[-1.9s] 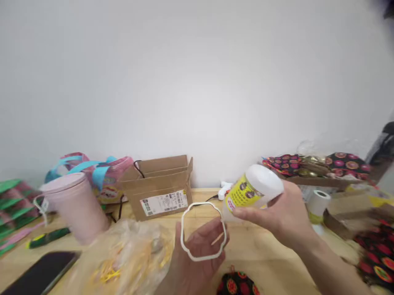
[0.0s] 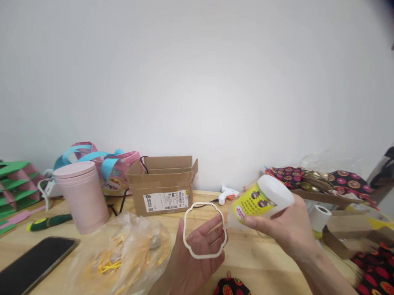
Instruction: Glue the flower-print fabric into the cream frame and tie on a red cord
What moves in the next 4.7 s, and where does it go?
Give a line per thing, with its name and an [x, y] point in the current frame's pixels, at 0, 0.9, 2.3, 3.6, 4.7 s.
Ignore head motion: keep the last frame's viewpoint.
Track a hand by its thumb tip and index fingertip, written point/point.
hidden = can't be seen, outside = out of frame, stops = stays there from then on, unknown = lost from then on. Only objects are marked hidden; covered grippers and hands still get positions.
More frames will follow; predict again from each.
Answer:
white glue bottle with yellow label: [259, 202] [255, 210] [249, 227] [239, 234] [295, 225]
cream scalloped frame: [205, 230] [203, 227] [202, 225] [199, 222] [206, 230]
right hand: [242, 216]/[247, 201] [239, 229]/[243, 214] [234, 243]/[242, 213] [216, 246]/[227, 228] [282, 225]/[274, 209]

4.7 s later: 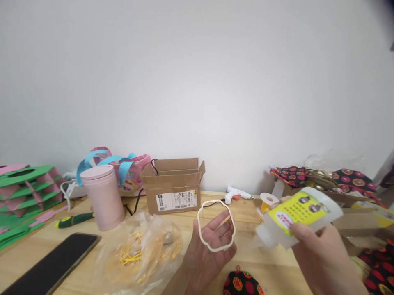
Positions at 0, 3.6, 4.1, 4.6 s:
white glue bottle with yellow label: [297, 216] [283, 239] stops
cream scalloped frame: [217, 225] outside stops
right hand: [287, 218]/[279, 205] outside/[264, 275] outside/[255, 271] outside/[257, 277]

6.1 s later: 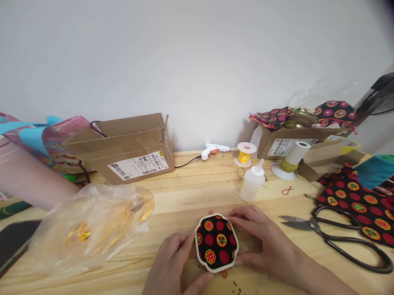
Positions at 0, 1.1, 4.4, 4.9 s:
cream scalloped frame: [217, 243] [217, 242] [207, 240] [198, 221]
flower-print fabric piece with red loops: [217, 243] [217, 243] [207, 245] [198, 222]
right hand: [234, 264]/[225, 225] [236, 265]/[223, 224] [219, 244]/[211, 232] [215, 261]/[210, 182]

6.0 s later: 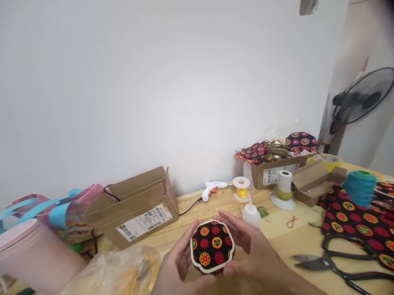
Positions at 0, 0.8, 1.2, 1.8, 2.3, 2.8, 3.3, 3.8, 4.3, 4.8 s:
cream scalloped frame: [212, 246] [209, 243] [211, 234] [211, 238] [213, 251] [221, 263] [220, 268] [223, 269] [225, 277] [228, 273]
flower-print fabric piece with red loops: [212, 246] [209, 243] [211, 234] [211, 238] [213, 251] [221, 264] [220, 269] [223, 273] [225, 278] [228, 274]
left hand: [212, 276]/[198, 223] [213, 265]/[195, 221] [203, 250]/[194, 217] [204, 243]/[207, 232] [198, 238]/[204, 228] [208, 250]/[211, 236] [211, 250]/[215, 242] [219, 257]/[223, 253] [189, 235]/[193, 232] [213, 247]/[222, 253]
right hand: [227, 280]/[219, 211] [224, 232]/[212, 236] [226, 229]/[215, 226] [225, 234]/[215, 229] [225, 235]/[213, 234] [224, 242]/[212, 239] [222, 249]/[214, 255] [223, 259]/[217, 262] [222, 247]/[220, 258] [221, 243]/[220, 255]

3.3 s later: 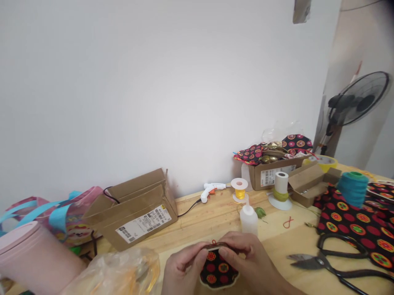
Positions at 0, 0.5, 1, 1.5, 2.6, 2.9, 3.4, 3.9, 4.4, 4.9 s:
cream scalloped frame: [218, 267] [221, 268] [222, 276] [225, 272] [219, 272] [219, 271] [221, 270] [223, 270] [222, 269] [222, 267]
flower-print fabric piece with red loops: [218, 269] [221, 272] [222, 277] [225, 273] [219, 273] [219, 272] [221, 270] [223, 271] [222, 269] [222, 268]
left hand: [209, 250]/[213, 243] [216, 256]/[220, 253] [188, 235]/[191, 233] [211, 247]/[219, 253] [210, 248]/[215, 245] [209, 248]/[216, 247] [209, 252]/[215, 245] [211, 253]/[215, 247] [210, 253]/[212, 246] [194, 236]/[196, 236]
right hand: [219, 249]/[212, 255] [220, 258]/[214, 261] [219, 247]/[218, 258] [219, 244]/[217, 255] [218, 247]/[218, 265] [217, 247]/[216, 261] [220, 244]/[218, 262] [220, 242]/[218, 262] [221, 242]/[216, 260] [222, 238]/[222, 261]

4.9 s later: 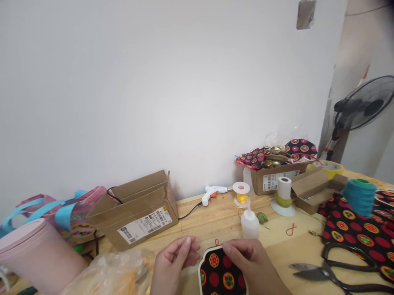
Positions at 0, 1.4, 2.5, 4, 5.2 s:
left hand: [194, 240]/[196, 240] [177, 237]/[180, 247] [204, 250]/[216, 256] [216, 260]/[220, 257] [212, 256]/[218, 248]
right hand: [223, 243]/[222, 267] [221, 245]/[227, 268] [220, 249]/[212, 260] [219, 259]/[216, 264] [221, 250]/[216, 263]

